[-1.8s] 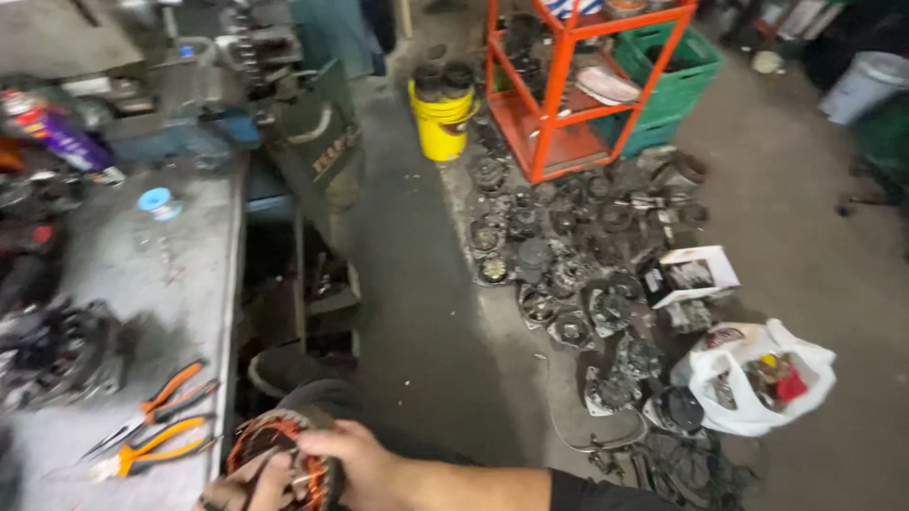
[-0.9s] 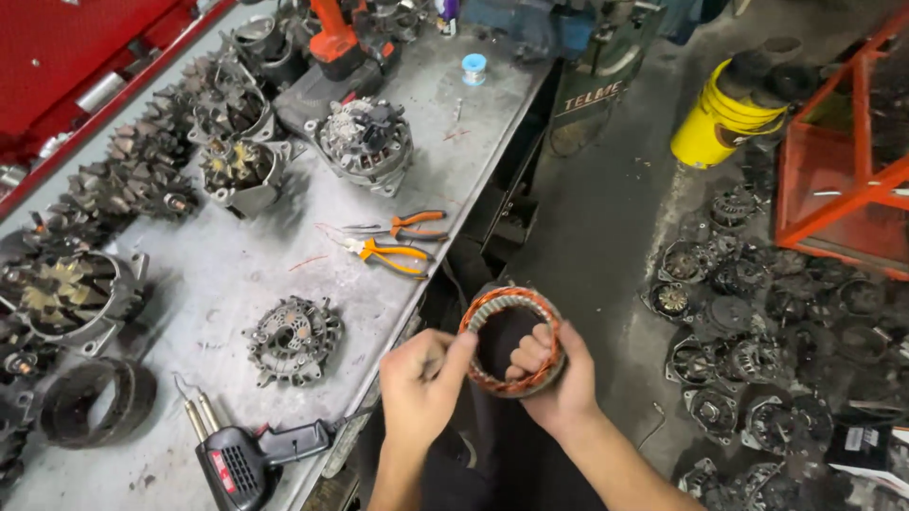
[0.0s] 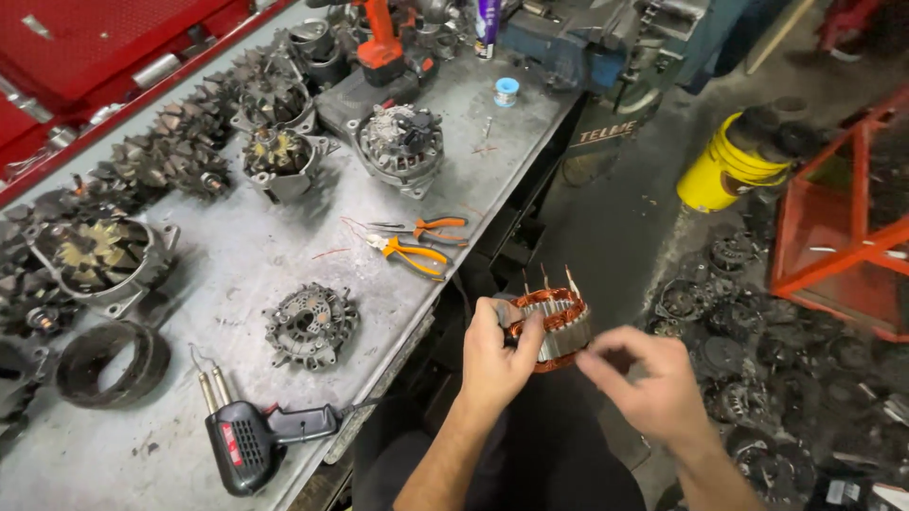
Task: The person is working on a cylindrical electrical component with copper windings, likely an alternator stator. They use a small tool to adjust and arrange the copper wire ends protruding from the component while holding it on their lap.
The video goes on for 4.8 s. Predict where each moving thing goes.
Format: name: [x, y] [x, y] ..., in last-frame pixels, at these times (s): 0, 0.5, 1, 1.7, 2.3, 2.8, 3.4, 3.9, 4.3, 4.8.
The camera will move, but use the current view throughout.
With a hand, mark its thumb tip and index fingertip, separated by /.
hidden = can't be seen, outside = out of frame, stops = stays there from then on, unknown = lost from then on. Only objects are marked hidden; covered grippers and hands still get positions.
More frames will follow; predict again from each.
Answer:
alternator stator with copper windings: [548, 329] [563, 330] [513, 302] [556, 348] [562, 350] [566, 343] [553, 344] [556, 345] [553, 340] [552, 336]
thin dark metal scraping blade: [522, 336] [575, 313] [642, 310] [641, 324] [646, 330] [653, 322] [652, 314] [610, 369] [610, 352] [615, 313]
left hand: [536, 318]/[514, 322] [553, 318]/[534, 300] [537, 302]/[519, 322] [592, 338]/[586, 333] [587, 331]/[585, 338] [594, 342]/[573, 349] [577, 333]/[575, 327] [575, 334]/[574, 330] [574, 343]/[571, 335] [574, 320]/[576, 322]
right hand: [575, 375]/[582, 372] [592, 287]/[580, 293] [652, 318]/[622, 286] [648, 327]/[631, 307] [657, 329]/[637, 325] [669, 323]/[651, 302] [650, 337]/[632, 332] [575, 389]/[606, 378] [574, 386]/[608, 360] [622, 321]/[610, 304]

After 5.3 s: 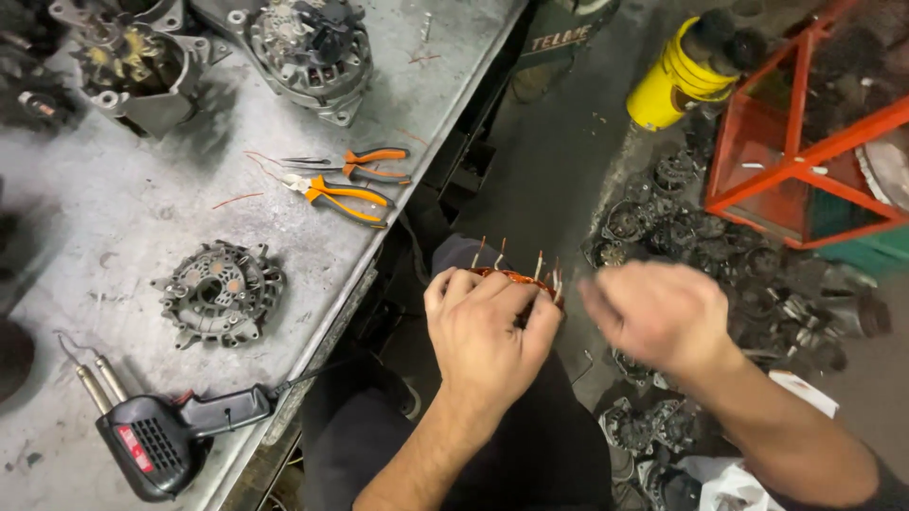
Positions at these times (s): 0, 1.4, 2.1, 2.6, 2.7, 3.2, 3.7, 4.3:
thin dark metal scraping blade: [587, 290] [589, 309] [593, 267] [574, 295] hidden hidden hidden hidden
left hand: [543, 290]/[546, 292] [554, 299]/[541, 312] [555, 284]/[548, 284] [557, 284]/[543, 291] stops
right hand: [584, 276]/[609, 278] [604, 270]/[625, 292] [605, 274]/[594, 258] [591, 283]/[600, 286] [596, 278]/[603, 281] [600, 269]/[609, 276] [609, 261]/[622, 272] [582, 272]/[596, 276]

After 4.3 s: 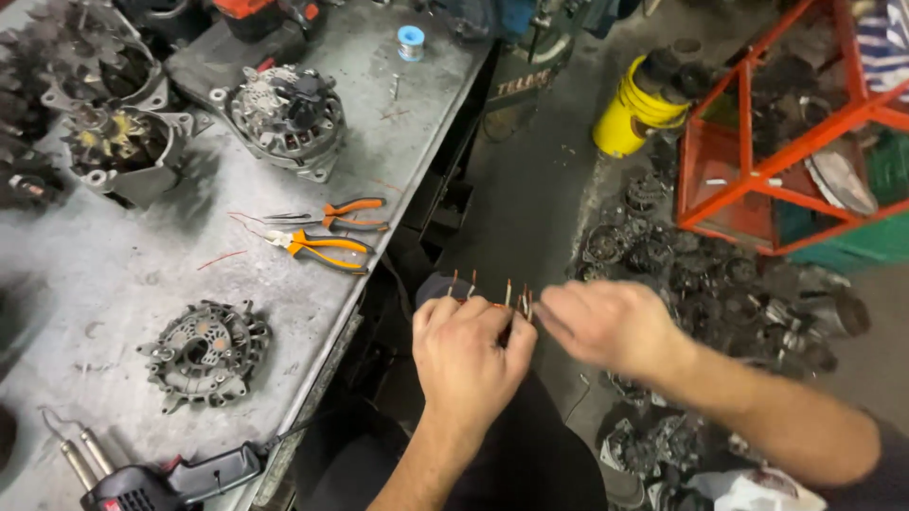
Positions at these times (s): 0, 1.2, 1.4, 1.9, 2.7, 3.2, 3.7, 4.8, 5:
thin dark metal scraping blade: hidden hidden hidden hidden [537, 322] [538, 321] [541, 302] hidden hidden
right hand: [546, 301]/[558, 303] [557, 305]/[568, 309] [553, 321]/[563, 321] [557, 307]/[575, 315] [553, 305]/[570, 314] [546, 316]/[564, 320] stops

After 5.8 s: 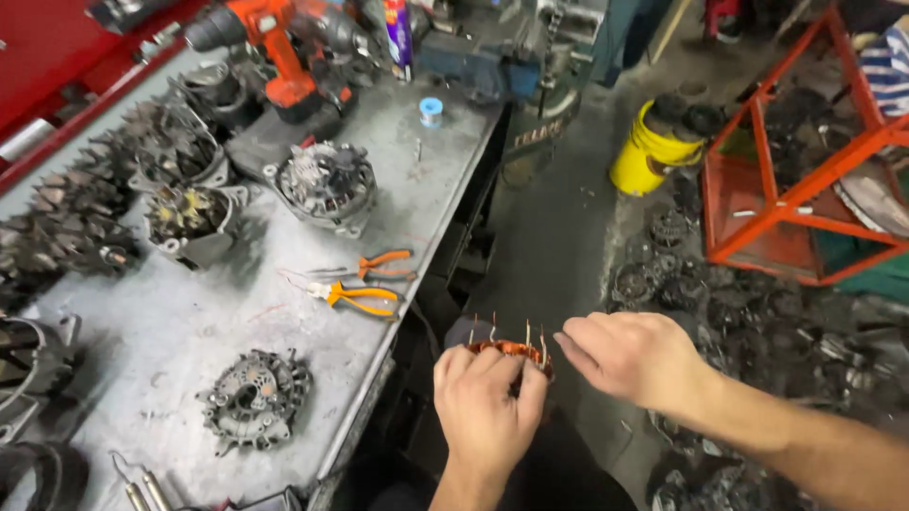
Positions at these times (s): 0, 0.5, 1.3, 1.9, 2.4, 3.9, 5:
thin dark metal scraping blade: [558, 336] hidden hidden hidden [568, 362] hidden hidden
left hand: [531, 365]/[530, 368] [541, 360]/[536, 365] [546, 361]/[546, 364] [546, 356]/[548, 364] [547, 354]/[545, 363] [546, 358]/[542, 359] [546, 352]/[546, 352]
right hand: [564, 336]/[582, 346] [583, 342]/[594, 344] [579, 363]/[589, 355] [587, 343]/[598, 339] [576, 349]/[592, 347] [577, 342]/[596, 351] [581, 341]/[591, 335]

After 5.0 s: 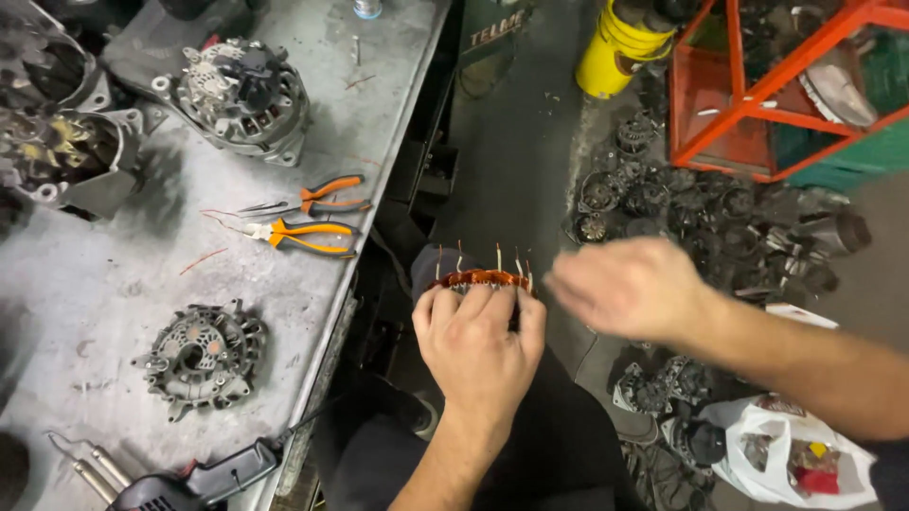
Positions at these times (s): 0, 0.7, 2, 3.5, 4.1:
alternator stator with copper windings: [479, 311] [479, 314] [502, 317] stops
left hand: [517, 285]/[518, 284] [519, 291]/[515, 296] [567, 303]/[555, 305] [570, 308]/[558, 307] [563, 307]/[552, 302]
right hand: [555, 267]/[564, 259] [559, 252]/[575, 260] [601, 295]/[606, 288] [603, 299]/[614, 295] [593, 308]/[605, 294]

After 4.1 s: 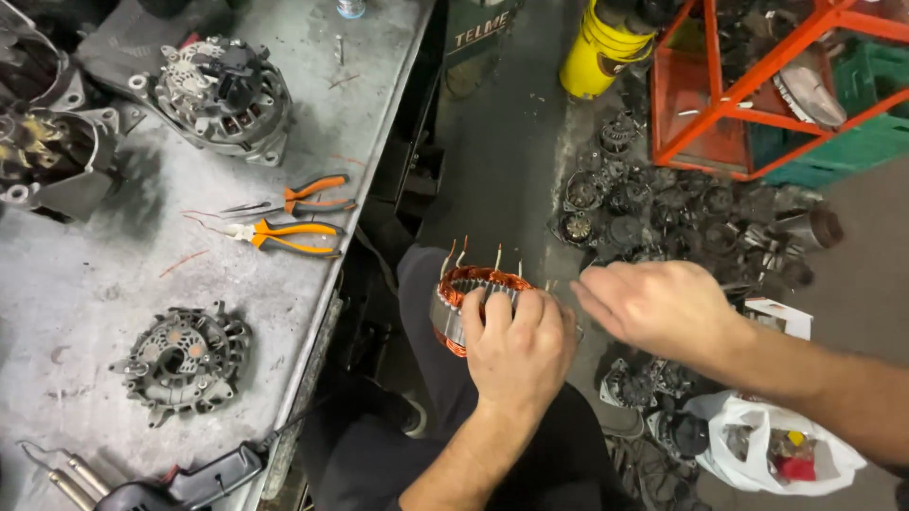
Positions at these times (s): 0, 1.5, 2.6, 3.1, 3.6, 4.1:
right hand: [582, 302]/[593, 288] [586, 286]/[601, 288] [592, 263]/[608, 269] [591, 266]/[604, 268] [592, 263]/[608, 268] [579, 272]/[596, 277]

